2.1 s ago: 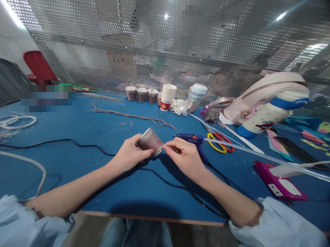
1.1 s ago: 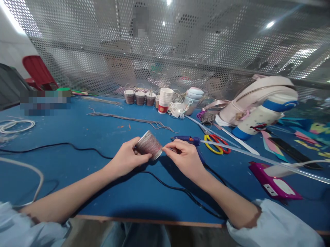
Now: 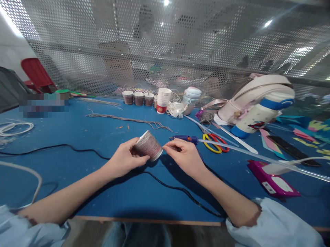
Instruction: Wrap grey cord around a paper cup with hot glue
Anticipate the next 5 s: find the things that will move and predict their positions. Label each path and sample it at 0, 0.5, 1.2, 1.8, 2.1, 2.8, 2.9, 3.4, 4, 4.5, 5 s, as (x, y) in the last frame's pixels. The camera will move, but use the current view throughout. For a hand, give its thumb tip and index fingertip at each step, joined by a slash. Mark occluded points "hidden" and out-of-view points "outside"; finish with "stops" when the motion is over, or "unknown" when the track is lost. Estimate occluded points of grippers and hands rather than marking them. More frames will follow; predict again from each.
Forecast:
cord-wrapped paper cup: (149, 146) (149, 147) (149, 147) (145, 143) (148, 141) (142, 136) (141, 134) (129, 126) (131, 124) (137, 131) (135, 133)
blue hot glue gun: (188, 140) (188, 140) (188, 140) (188, 140) (188, 140) (188, 140) (188, 140) (188, 140) (177, 138) (163, 149) (163, 152)
left hand: (150, 157)/(148, 150) (150, 158)/(148, 149) (149, 158)/(148, 149) (144, 146)/(142, 146) (147, 148)/(144, 136) (145, 147)/(139, 135) (144, 145)/(137, 133) (128, 129)/(124, 126) (134, 127)/(129, 123) (139, 135)/(135, 132) (138, 137)/(131, 137)
right hand: (165, 147)/(163, 151) (163, 148)/(163, 152) (163, 148)/(162, 152) (160, 146)/(163, 150) (161, 144)/(161, 147) (154, 155)/(154, 159) (154, 158)/(153, 162) (174, 166)/(178, 172) (172, 141)/(179, 146) (156, 153)/(164, 158) (157, 156)/(165, 161)

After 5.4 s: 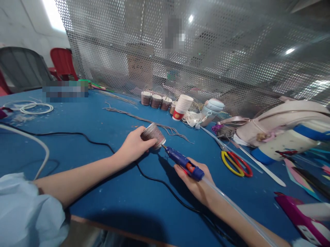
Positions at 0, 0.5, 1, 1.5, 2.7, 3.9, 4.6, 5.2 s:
blue hot glue gun: (186, 163) (183, 165) (186, 164) (185, 166) (193, 163) (200, 161) (201, 161) (211, 150)
right hand: (175, 166)/(184, 175) (175, 167)/(183, 176) (177, 166)/(185, 175) (177, 167)/(185, 177) (181, 165)/(189, 176) (185, 162)/(196, 178) (186, 161)/(194, 178) (197, 150)/(201, 166)

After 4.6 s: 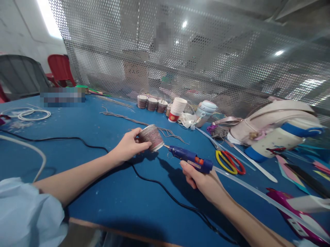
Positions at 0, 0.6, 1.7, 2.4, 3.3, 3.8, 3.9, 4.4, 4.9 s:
cord-wrapped paper cup: (152, 138) (152, 137) (152, 141) (153, 145) stops
blue hot glue gun: (191, 159) (200, 149) (200, 152) stops
left hand: (152, 144)/(146, 140) (152, 142)/(146, 139) (155, 144)/(147, 144) (155, 148)/(149, 147) (155, 150)/(149, 149) (155, 151)/(149, 150) (155, 152)/(149, 150) (155, 152)/(148, 150) (155, 153)/(151, 150)
right hand: (180, 161)/(189, 177) (190, 150)/(194, 165) (170, 164)/(172, 165) (165, 154)/(164, 159) (168, 152)/(167, 157) stops

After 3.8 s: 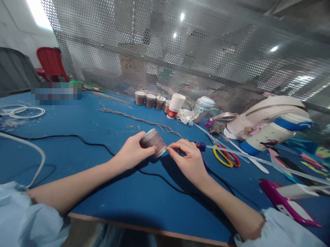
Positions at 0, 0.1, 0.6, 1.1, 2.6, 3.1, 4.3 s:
left hand: (155, 147)/(149, 146) (155, 148)/(149, 146) (155, 148)/(148, 146) (155, 149)/(151, 146) (157, 152)/(154, 146) (160, 152)/(154, 141) (161, 154)/(150, 144)

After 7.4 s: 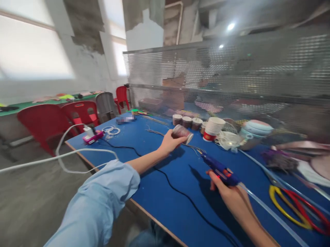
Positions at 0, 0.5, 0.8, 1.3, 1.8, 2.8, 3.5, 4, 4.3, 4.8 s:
cord-wrapped paper cup: (183, 134) (184, 144) (185, 147) stops
blue hot glue gun: (221, 169) (217, 176) (214, 179) (213, 181) (215, 182) (215, 182) (216, 182) (220, 179) stops
left hand: (188, 138)/(179, 136) (188, 152)/(181, 146) (189, 155)/(180, 148) (188, 156)/(179, 150) stops
right hand: (210, 171)/(212, 181) (210, 177)/(211, 180) (209, 180)/(209, 183) (209, 183)/(210, 184) (209, 182)/(210, 184) (210, 182)/(212, 186) (210, 182)/(213, 187) (214, 179)/(218, 186) stops

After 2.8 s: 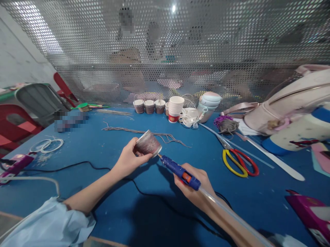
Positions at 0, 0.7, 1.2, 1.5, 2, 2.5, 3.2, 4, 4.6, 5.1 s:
blue hot glue gun: (181, 173) (181, 173) (185, 168) (184, 167) (185, 166) (187, 165) (181, 166) (184, 164) (183, 165) (184, 168)
left hand: (152, 154)/(144, 148) (152, 154)/(144, 147) (152, 153)/(144, 146) (152, 153)/(143, 147) (152, 154)/(144, 147) (152, 153)/(143, 146) (147, 149)/(144, 145) (148, 150)/(144, 146) (145, 153)/(142, 149) (144, 152)/(141, 147)
right hand: (177, 174)/(179, 178) (177, 175)/(179, 180) (179, 170)/(184, 177) (178, 169)/(182, 177) (179, 169)/(184, 176) (179, 166)/(184, 173) (176, 169)/(179, 174) (178, 167)/(182, 173) (178, 168)/(182, 175) (177, 169)/(181, 176)

